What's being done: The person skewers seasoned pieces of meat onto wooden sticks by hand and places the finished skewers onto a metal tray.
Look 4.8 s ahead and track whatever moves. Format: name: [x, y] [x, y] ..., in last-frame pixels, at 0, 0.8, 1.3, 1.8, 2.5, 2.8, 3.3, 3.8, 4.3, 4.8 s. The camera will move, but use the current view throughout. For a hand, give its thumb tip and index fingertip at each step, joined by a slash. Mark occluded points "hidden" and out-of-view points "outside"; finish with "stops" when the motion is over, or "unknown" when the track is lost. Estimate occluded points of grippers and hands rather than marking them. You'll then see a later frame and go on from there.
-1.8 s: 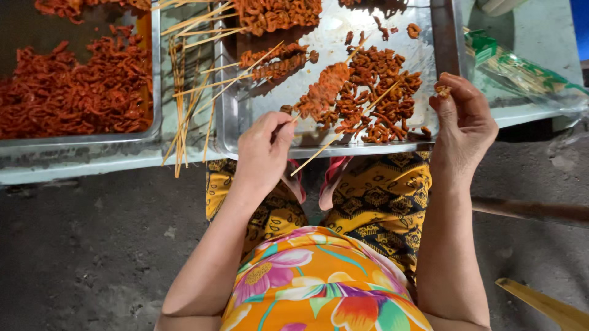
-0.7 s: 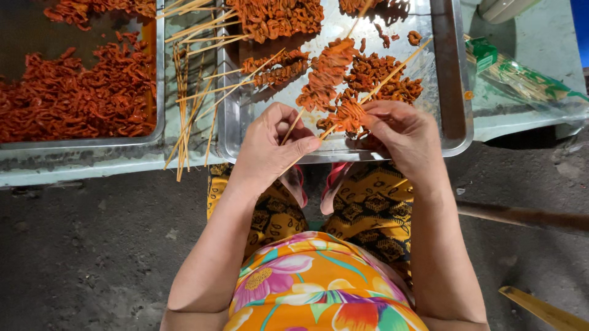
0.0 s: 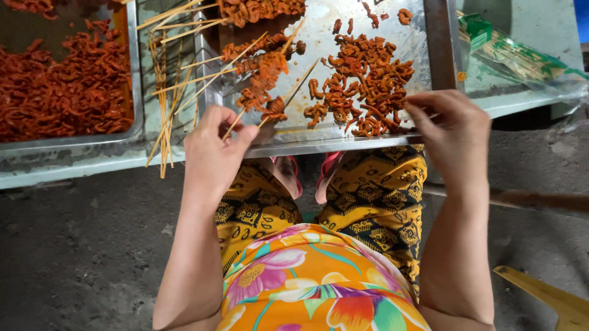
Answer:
wooden skewer loaded with orange meat: [263, 81] [330, 102] stops
thin red-orange meat strip: hidden hidden [389, 87] [402, 71] [401, 74] [402, 71] [397, 66] [413, 69] [422, 48] [400, 59]
left hand: [252, 128]/[235, 124] [293, 128]/[290, 120] stops
right hand: [409, 106]/[412, 96] [372, 125]/[374, 112] [397, 92]/[398, 79] [415, 66]/[406, 57] [415, 68]/[411, 62] [416, 69]/[413, 61] [405, 72]/[408, 60] [423, 65]/[404, 82] [427, 54]/[423, 46] [416, 62]/[413, 55]

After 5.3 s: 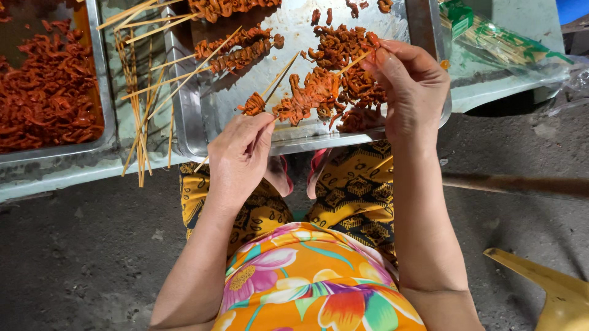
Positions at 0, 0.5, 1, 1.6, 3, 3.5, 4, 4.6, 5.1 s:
wooden skewer loaded with orange meat: [309, 96] [310, 98] [315, 94] [305, 79] [294, 69] [309, 77] [327, 93] stops
thin red-orange meat strip: [373, 49] [370, 56] [347, 77] hidden hidden hidden hidden hidden hidden
short orange meat strip: hidden hidden hidden hidden [390, 53] [389, 56] [401, 46] [406, 39] [402, 40]
left hand: [272, 124]/[267, 115] [271, 125]/[269, 115] [278, 119]/[277, 108] [267, 115]/[263, 106] [262, 112]/[261, 103] [271, 116]/[267, 106] [289, 121]/[285, 112] stops
right hand: [385, 53]/[387, 46] [386, 55]/[385, 51] [357, 74]/[362, 69] [436, 52]/[440, 42] [409, 55]/[408, 49] [401, 47]/[400, 38] [413, 45]/[406, 37] [420, 38]/[411, 34] [415, 40]/[412, 33]

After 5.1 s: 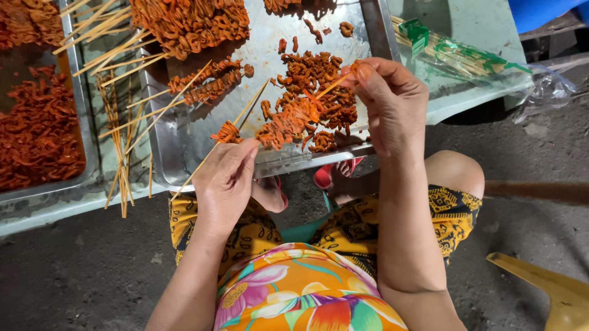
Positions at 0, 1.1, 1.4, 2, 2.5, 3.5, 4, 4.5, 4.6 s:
wooden skewer loaded with orange meat: [290, 121] [291, 124] [295, 126] [300, 121] [253, 99] stops
short orange meat strip: [354, 72] [351, 81] [352, 82] [321, 103] hidden hidden hidden hidden hidden
left hand: [254, 150]/[252, 141] [253, 152]/[250, 143] [256, 154]/[255, 147] [267, 155]/[263, 143] [227, 140]/[221, 134] [221, 142]/[217, 134] stops
right hand: [365, 72]/[363, 65] [365, 78]/[363, 71] [369, 80]/[364, 72] [336, 98]/[339, 97] [391, 87]/[394, 68] [354, 87]/[348, 78] [347, 128]/[338, 116] [328, 105]/[324, 94] [333, 102]/[334, 96]

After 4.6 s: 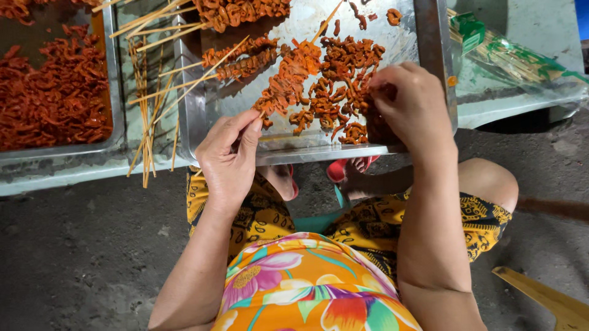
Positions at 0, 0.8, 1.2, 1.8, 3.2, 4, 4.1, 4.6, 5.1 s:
wooden skewer loaded with orange meat: [290, 77] [290, 78] [288, 78] [288, 79] [290, 82] [291, 80] [291, 81] [297, 88] [316, 107]
small orange meat strip: hidden hidden hidden hidden hidden hidden hidden [361, 98] [385, 68]
left hand: [259, 121]/[253, 112] [257, 121]/[252, 112] [258, 122]/[253, 113] [258, 122]/[253, 113] [260, 125]/[255, 115] [260, 124]/[254, 115] [261, 125]/[255, 116] [264, 128]/[259, 118] [276, 136]/[272, 128]
right hand: [373, 88]/[374, 81] [395, 90]/[386, 81] [380, 77]/[381, 69] [346, 75]/[348, 69] [354, 100]/[346, 85] [312, 107]/[319, 100] [320, 99]/[321, 96] [367, 107]/[367, 99] [398, 68]/[393, 60]

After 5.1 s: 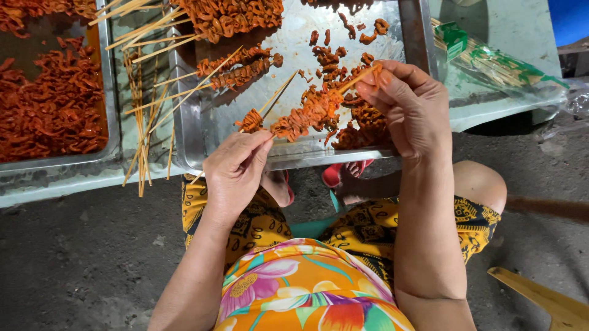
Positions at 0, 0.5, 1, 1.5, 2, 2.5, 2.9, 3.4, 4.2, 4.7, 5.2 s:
wooden skewer loaded with orange meat: [308, 113] [310, 113] [311, 112] [309, 114] [316, 110] [306, 104] [306, 101] [308, 102] [311, 107] stops
small orange meat strip: [375, 74] [382, 67] [379, 68] [372, 74] [346, 90] hidden hidden hidden hidden hidden hidden
curled orange meat piece: [380, 26] [380, 26] [380, 26] [380, 26] [380, 26] [380, 26] [374, 32] [373, 50] [373, 57] [372, 53] [377, 59]
right hand: [388, 74]/[383, 66] [392, 68]/[388, 61] [392, 66]/[393, 60] [386, 74]/[379, 69] [364, 93]/[367, 84] [410, 24]/[407, 18] [387, 29]/[384, 26] [384, 51]/[387, 43] [385, 62]/[386, 53] [381, 58]/[385, 50] [389, 62]/[385, 57]

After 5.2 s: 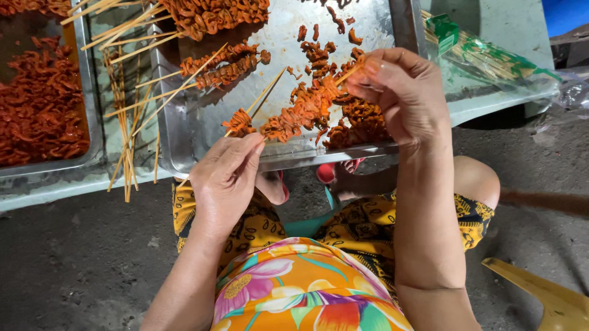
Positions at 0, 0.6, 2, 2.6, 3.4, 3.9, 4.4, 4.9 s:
wooden skewer loaded with orange meat: [303, 109] [304, 107] [262, 93] [264, 94] [265, 94] [267, 94] [266, 94] [262, 92]
left hand: [261, 145]/[258, 134] [264, 143]/[258, 136] [230, 136]/[226, 129] stops
right hand: [376, 64]/[373, 59] [406, 59]/[395, 51] [355, 112]/[344, 101] [369, 81]/[359, 77] [367, 85]/[350, 80] [358, 92]/[365, 87] [400, 103]/[405, 84] [389, 96]/[390, 80]

